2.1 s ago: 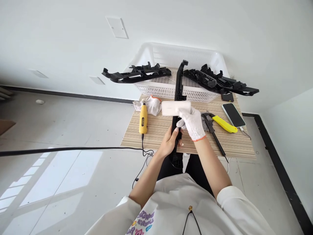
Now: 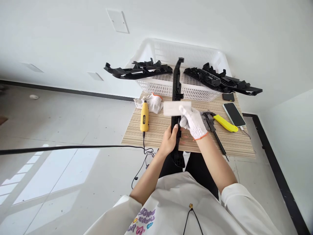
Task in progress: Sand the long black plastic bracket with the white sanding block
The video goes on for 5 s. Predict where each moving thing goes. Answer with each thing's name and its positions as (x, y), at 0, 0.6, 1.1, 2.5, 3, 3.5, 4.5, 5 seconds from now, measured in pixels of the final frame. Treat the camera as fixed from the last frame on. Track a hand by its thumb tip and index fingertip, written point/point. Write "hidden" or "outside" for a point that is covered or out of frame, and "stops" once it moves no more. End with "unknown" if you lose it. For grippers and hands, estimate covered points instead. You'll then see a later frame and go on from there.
white sanding block: (177, 108) (175, 110) (172, 115) (182, 108) (181, 109) (173, 112) (178, 108) (175, 111)
right hand: (177, 107)/(182, 115) (174, 110)/(182, 116) (173, 113)/(179, 117) (181, 105)/(185, 114) (180, 107)/(183, 114) (175, 111)/(177, 116) (177, 108)/(179, 114) (173, 111)/(175, 114)

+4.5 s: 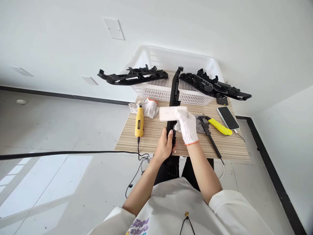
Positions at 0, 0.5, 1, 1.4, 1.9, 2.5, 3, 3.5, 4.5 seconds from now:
white sanding block: (173, 114) (170, 116) (168, 115) (167, 116) (172, 114) (169, 119) (169, 121) (167, 122) (165, 123)

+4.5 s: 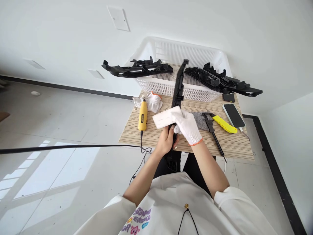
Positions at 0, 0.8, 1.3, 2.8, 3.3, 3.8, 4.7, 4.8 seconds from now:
left hand: (175, 126)/(175, 129) (177, 129)/(176, 123) (248, 128)/(245, 120) (231, 114)/(237, 112) (226, 111)/(239, 105) (210, 129)/(224, 127) (182, 132)/(177, 128) (182, 132)/(176, 127)
right hand: (172, 110)/(173, 115) (173, 112)/(173, 114) (172, 114)/(172, 116) (173, 119)/(174, 121) unknown

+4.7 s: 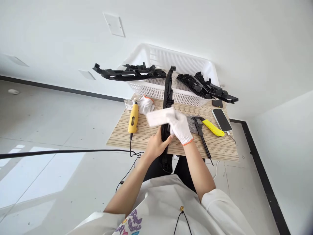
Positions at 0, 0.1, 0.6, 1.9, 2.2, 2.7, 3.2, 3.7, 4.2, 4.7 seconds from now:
white sanding block: (160, 117) (160, 117) (165, 113) (155, 114) (153, 121) (153, 121) (155, 123) (158, 120) (160, 115) (160, 115)
right hand: (166, 113)/(168, 118) (166, 111)/(169, 119) (167, 107)/(168, 116) (157, 112)/(159, 115) (158, 113)/(160, 115) (158, 114)/(162, 117) (160, 117)/(163, 119) (161, 117)/(163, 121) (161, 114)/(163, 117) (160, 114)/(161, 116)

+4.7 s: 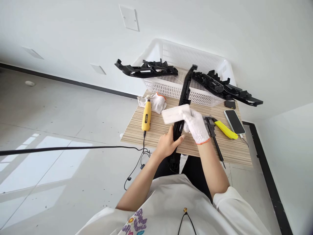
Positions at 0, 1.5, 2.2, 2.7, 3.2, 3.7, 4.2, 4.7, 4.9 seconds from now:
long black plastic bracket: (181, 117) (184, 107) (184, 107) (183, 108) (183, 108) stops
white sanding block: (176, 114) (181, 102) (185, 100) (183, 99) (179, 102) (179, 104) (176, 106) stops
left hand: (183, 135)/(177, 128) (182, 137)/(178, 132) (181, 136)/(177, 134) (182, 136)/(177, 134) (183, 135)/(176, 131) (182, 134)/(177, 133) (182, 134)/(178, 133) (182, 134)/(177, 135) (181, 133)/(178, 131)
right hand: (178, 114)/(177, 116) (181, 102)/(180, 106) (183, 101)/(181, 104) (183, 100)/(181, 103) (182, 102)/(179, 104) (183, 102)/(179, 104) (182, 101)/(180, 105) stops

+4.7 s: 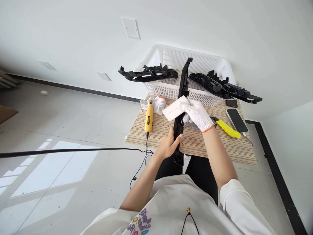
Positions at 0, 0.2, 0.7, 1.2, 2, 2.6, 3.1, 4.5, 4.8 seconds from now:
long black plastic bracket: (181, 110) (180, 110) (178, 109) (177, 109) (177, 109) (181, 109) (182, 117) (183, 122) (181, 119)
white sanding block: (176, 108) (176, 106) (176, 105) (174, 109) (173, 109) (177, 114) hidden (182, 114) (180, 107)
left hand: (183, 134)/(178, 135) (181, 133)/(179, 131) (180, 132)/(178, 131) (180, 132)/(178, 132) (180, 131)/(177, 132) (182, 136)/(178, 135) (183, 138)/(180, 136) (182, 138)/(182, 134) (186, 130)/(183, 129)
right hand: (180, 100)/(180, 104) (179, 101)/(179, 104) (181, 98)/(180, 105) (182, 96)/(181, 105) (178, 103)/(176, 106) (180, 111)/(180, 111) unknown

